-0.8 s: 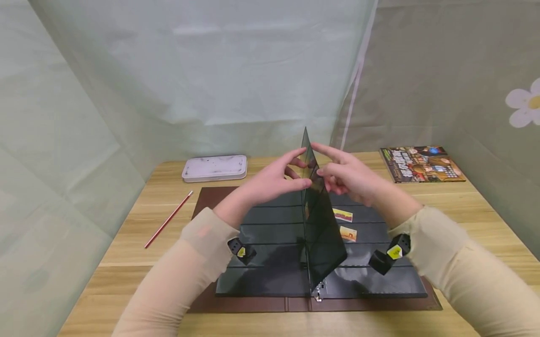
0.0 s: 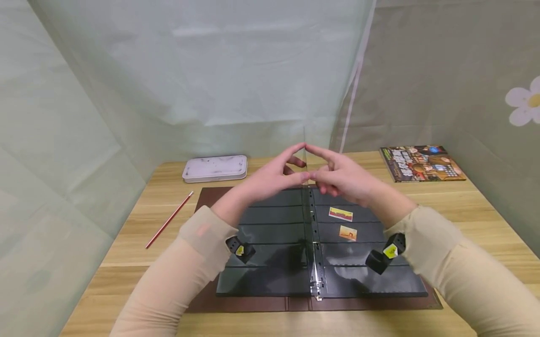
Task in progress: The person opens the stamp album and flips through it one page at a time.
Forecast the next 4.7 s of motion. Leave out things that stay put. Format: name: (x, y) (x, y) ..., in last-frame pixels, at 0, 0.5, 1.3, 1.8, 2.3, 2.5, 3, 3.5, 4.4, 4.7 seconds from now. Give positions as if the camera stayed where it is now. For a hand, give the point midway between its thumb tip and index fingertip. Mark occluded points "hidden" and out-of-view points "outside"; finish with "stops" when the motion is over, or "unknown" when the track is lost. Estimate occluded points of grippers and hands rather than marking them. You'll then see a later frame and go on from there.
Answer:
black album page with pale blue and orange stamps: (307, 215) (304, 215) (298, 217) (292, 221) (286, 225) (284, 225) (276, 229) (268, 234) (265, 238) (265, 239)
left hand: (299, 158) (296, 159) (288, 161) (278, 165) (267, 169) (263, 171) (253, 174) (245, 190) (238, 198) (235, 202)
right hand: (298, 160) (298, 162) (328, 176) (346, 185) (357, 194) (361, 197) (367, 203) (373, 207) stops

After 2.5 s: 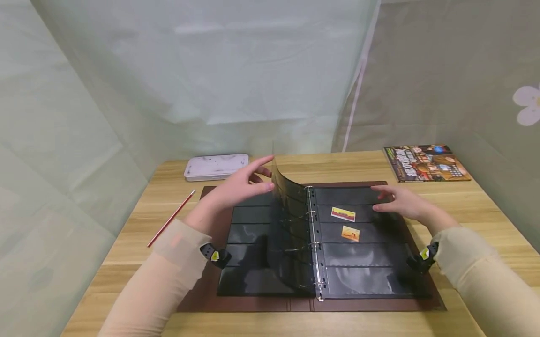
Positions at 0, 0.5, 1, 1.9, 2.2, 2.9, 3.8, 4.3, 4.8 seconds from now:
black album page with pale blue and orange stamps: (286, 226) (278, 229) (270, 234) (267, 238) (267, 239) stops
left hand: (265, 170) (255, 174) (247, 189) (240, 198) (237, 201) (226, 207) (224, 216) stops
right hand: (364, 198) (371, 204) (376, 207) (376, 207) (377, 206) (378, 204) (381, 202) (382, 200) (382, 197)

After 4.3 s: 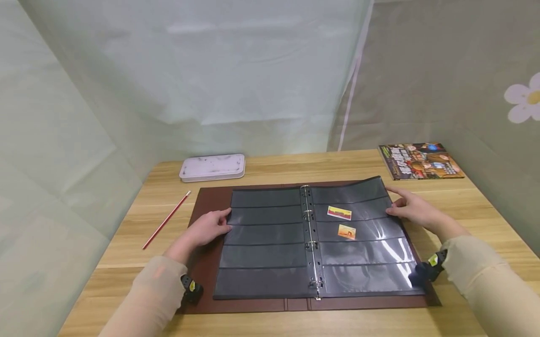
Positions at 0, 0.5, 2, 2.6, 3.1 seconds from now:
black album page with yellow and orange stamps: (364, 237) (365, 236) (368, 230) (368, 225) hidden
right hand: (378, 199) (378, 196) (376, 182) (371, 170) unknown

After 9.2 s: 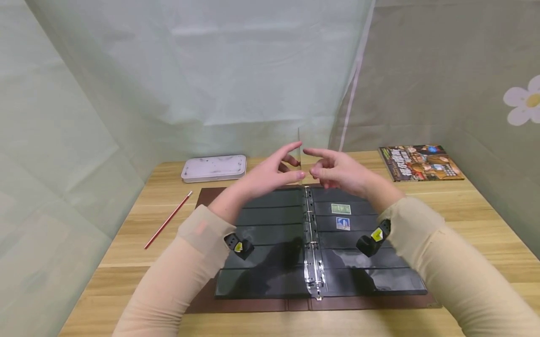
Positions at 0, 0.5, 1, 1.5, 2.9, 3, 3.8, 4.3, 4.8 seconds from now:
black album page with yellow and orange stamps: (304, 215) (298, 217) (294, 221) (291, 222) (285, 225) (283, 225) (268, 231) (265, 234) (264, 236)
left hand: (295, 156) (286, 158) (278, 159) (274, 162) (263, 168) (260, 169) (240, 187) (235, 191) (234, 195)
right hand: (298, 160) (307, 165) (326, 173) (348, 185) (367, 211) (367, 211) (372, 208) stops

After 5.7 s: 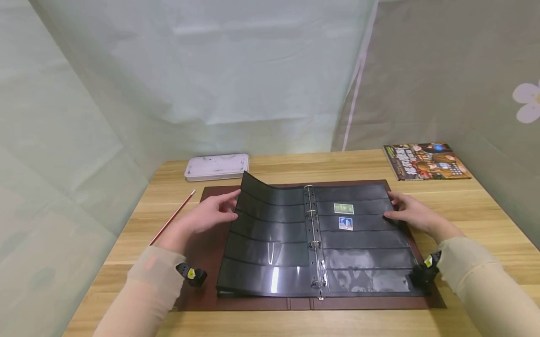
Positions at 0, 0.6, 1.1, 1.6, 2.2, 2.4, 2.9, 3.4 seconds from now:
left hand: (230, 204) (224, 212) (223, 217) (224, 219) stops

